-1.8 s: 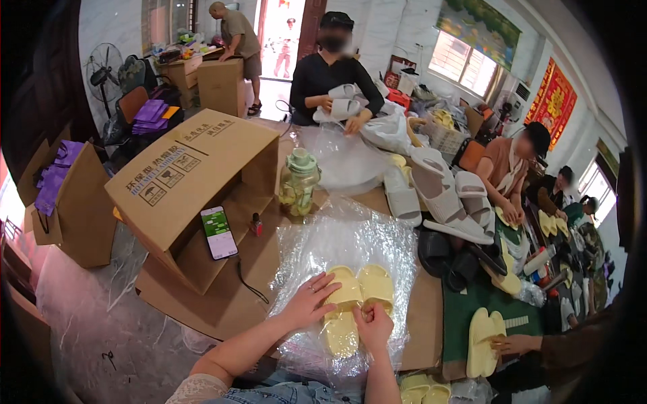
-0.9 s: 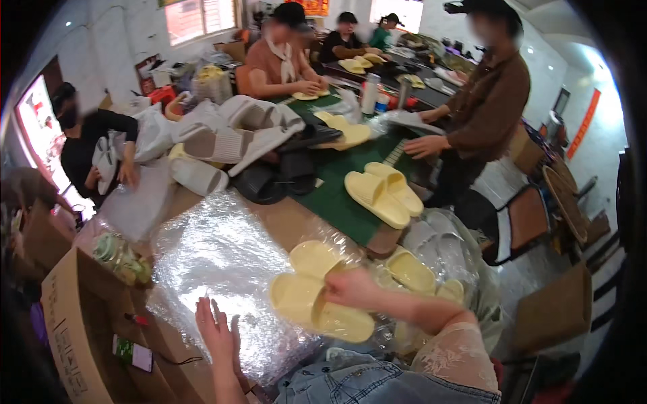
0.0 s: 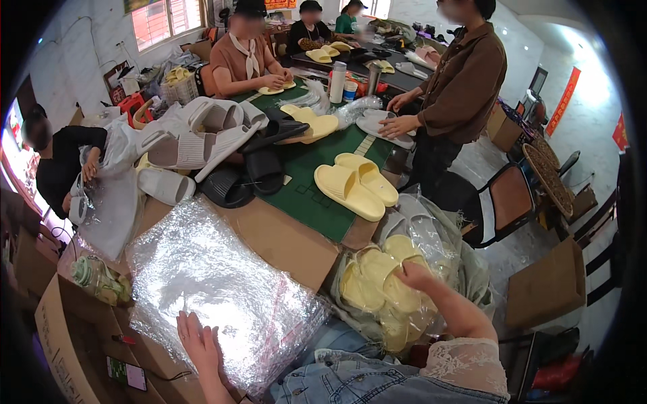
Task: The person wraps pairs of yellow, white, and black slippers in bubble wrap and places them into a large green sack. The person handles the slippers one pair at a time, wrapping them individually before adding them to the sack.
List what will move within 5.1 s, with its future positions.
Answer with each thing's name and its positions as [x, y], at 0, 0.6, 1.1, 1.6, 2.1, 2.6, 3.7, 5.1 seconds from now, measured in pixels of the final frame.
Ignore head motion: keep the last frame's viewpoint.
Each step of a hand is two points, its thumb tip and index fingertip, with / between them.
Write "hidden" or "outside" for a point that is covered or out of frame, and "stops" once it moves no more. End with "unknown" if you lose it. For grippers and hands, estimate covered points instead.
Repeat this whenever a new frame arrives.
yellow slipper pair: [355, 186] [355, 186] [355, 186] [355, 186] [355, 186] [355, 186] [355, 186] [345, 229]
large green woven sack: [409, 278] [409, 278] [413, 267] [414, 239] [405, 261] [402, 259] [411, 269] [417, 260]
left hand: [206, 330]/[192, 316] [205, 330]/[192, 316] [204, 331]/[188, 318] [202, 333]/[188, 319] [200, 335]/[189, 322] [205, 333]/[194, 319] [224, 324]/[210, 302] [258, 325]/[233, 303]
right hand: [395, 272]/[404, 269] [418, 204]/[420, 205] [424, 196]/[423, 196] [435, 160]/[435, 159] [437, 206]/[443, 200] [463, 225]/[462, 220] [454, 318]/[452, 316] [353, 228]/[363, 227]

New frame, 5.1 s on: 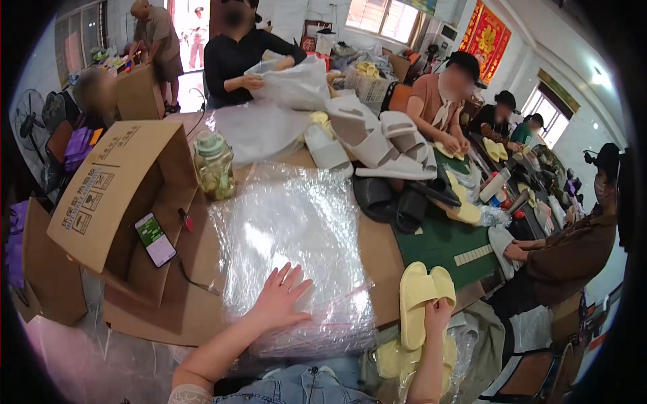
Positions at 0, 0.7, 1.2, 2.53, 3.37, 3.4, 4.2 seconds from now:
yellow slipper pair: [426, 300] [355, 331] [316, 288] [297, 252] [310, 264] stops
large green woven sack: [450, 353] [450, 353] [450, 353] [450, 353] [450, 353] [450, 353] [433, 368]
clear plastic bag: [295, 252] [290, 249] [296, 254] [301, 238] [322, 285] stops
left hand: [309, 312]/[308, 281] [298, 290]/[303, 276] [322, 320]/[335, 299] [292, 336]/[299, 308] [337, 383]/[352, 376] [341, 388]/[356, 381] [357, 385]/[359, 385]
right hand: [429, 304]/[436, 309] [367, 338]/[369, 326] [319, 295]/[328, 292] [293, 258]/[304, 259] [425, 382]/[426, 375] [435, 391]/[436, 385] outside

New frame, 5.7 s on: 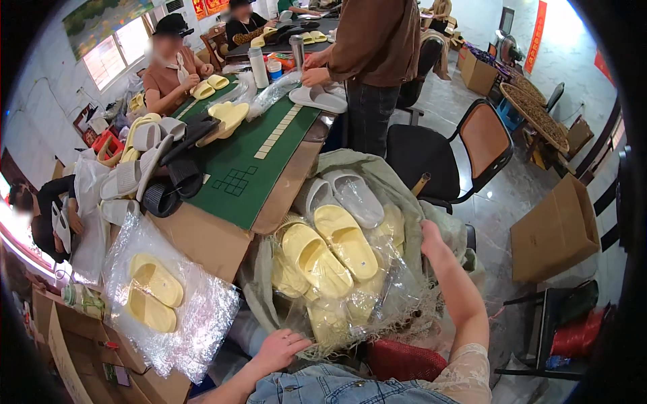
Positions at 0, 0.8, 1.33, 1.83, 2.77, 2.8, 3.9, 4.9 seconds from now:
large green woven sack: [339, 252] [339, 233] [332, 257] [346, 234] [330, 250] [335, 250] [328, 260] [329, 256]
left hand: [293, 352]/[311, 341] [218, 296]/[225, 296] [293, 351]/[304, 326] [260, 301]/[268, 290] [298, 351]/[307, 338] [297, 350]/[306, 337] [344, 369]/[355, 358] [286, 290]/[269, 269]
right hand: [418, 221]/[410, 219] [409, 140]/[403, 143] [404, 225]/[401, 227] [404, 151]/[392, 151] [401, 192]/[397, 196] [403, 196]/[399, 198] [335, 300]/[309, 278] [329, 180]/[327, 172]

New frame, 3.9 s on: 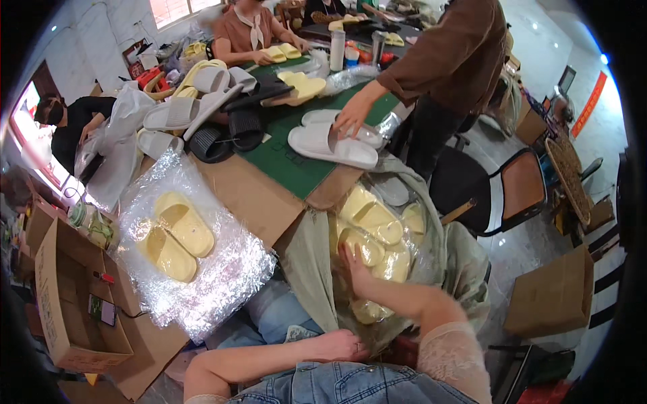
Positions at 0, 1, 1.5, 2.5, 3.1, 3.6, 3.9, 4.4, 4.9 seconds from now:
large green woven sack: [364, 252] [361, 248] [367, 261] [355, 249] [346, 221] [352, 257] [361, 255] stops
left hand: [351, 360]/[363, 352] [315, 270]/[303, 245] [313, 278]/[311, 266] [236, 275]/[239, 281] [185, 251]/[193, 246] [244, 273]/[231, 242] [291, 302]/[283, 255] [285, 295]/[275, 256] [266, 267]/[263, 258]
right hand: [351, 293]/[334, 265] [379, 178]/[377, 170] [405, 221]/[400, 217] [429, 158]/[430, 155] [390, 117]/[391, 101] [422, 272]/[441, 253] [436, 271]/[435, 269] [426, 276]/[429, 275] [423, 293]/[423, 286]

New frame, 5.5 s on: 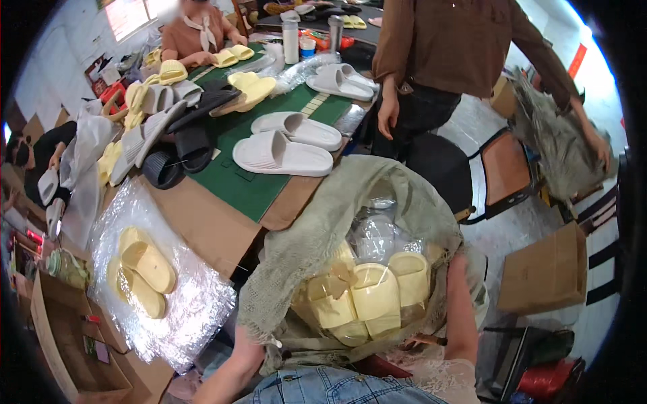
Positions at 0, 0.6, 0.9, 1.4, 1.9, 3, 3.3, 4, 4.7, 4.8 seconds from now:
large green woven sack: [354, 263] [360, 262] [357, 271] [332, 263] [322, 263] [324, 263] [336, 267] [266, 282] stops
clear plastic bag: [157, 275] [157, 275] [157, 275] [157, 275] [157, 275] [157, 275] [157, 275] [141, 283] [152, 270] [152, 267]
left hand: [252, 301]/[263, 291] [269, 285]/[286, 275] [224, 303]/[244, 277] [173, 266]/[185, 250] [180, 267]/[190, 255] [323, 355]/[339, 338] [321, 368]/[333, 357] [151, 323]/[132, 310] [145, 296]/[128, 284] [145, 295]/[128, 284]
right hand: [450, 236]/[448, 231] [457, 223]/[456, 219] [484, 219]/[481, 216] [466, 224]/[477, 206] [419, 152]/[412, 142] [432, 325]/[438, 323] [441, 346]/[445, 333] [187, 323]/[185, 315] [148, 267]/[156, 258] [147, 265]/[155, 260]

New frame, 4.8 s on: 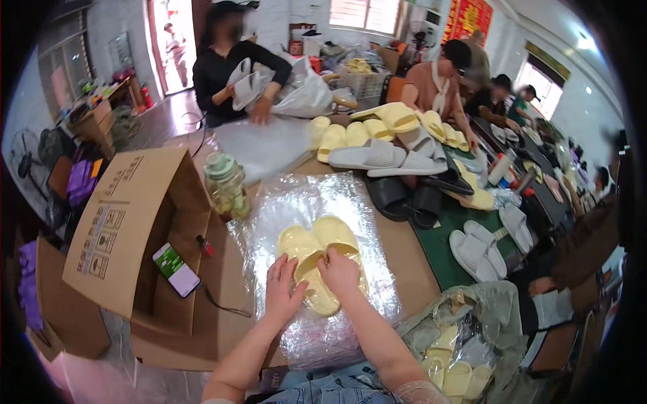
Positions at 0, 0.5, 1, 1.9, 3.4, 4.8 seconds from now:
yellow slipper pair: [320, 261] [413, 220] [494, 371] [474, 352] stops
white slipper pair: [477, 252] [477, 252] [477, 252] [477, 252] [366, 338] [341, 279]
large green woven sack: [463, 343] [463, 343] [463, 343] [458, 349] [474, 353] [474, 353]
clear plastic bag: [319, 263] [410, 233] [493, 374] [472, 356] stops
left hand: [306, 285]/[294, 261] [305, 284]/[289, 260] [292, 290]/[285, 264] [293, 292]/[284, 266] [318, 299]/[323, 283] [349, 343]/[355, 312]
right hand: [320, 259]/[330, 260] [425, 231]/[429, 235] [499, 367]/[503, 371] [488, 288]/[493, 289] [386, 335]/[389, 328] [338, 305]/[351, 281]

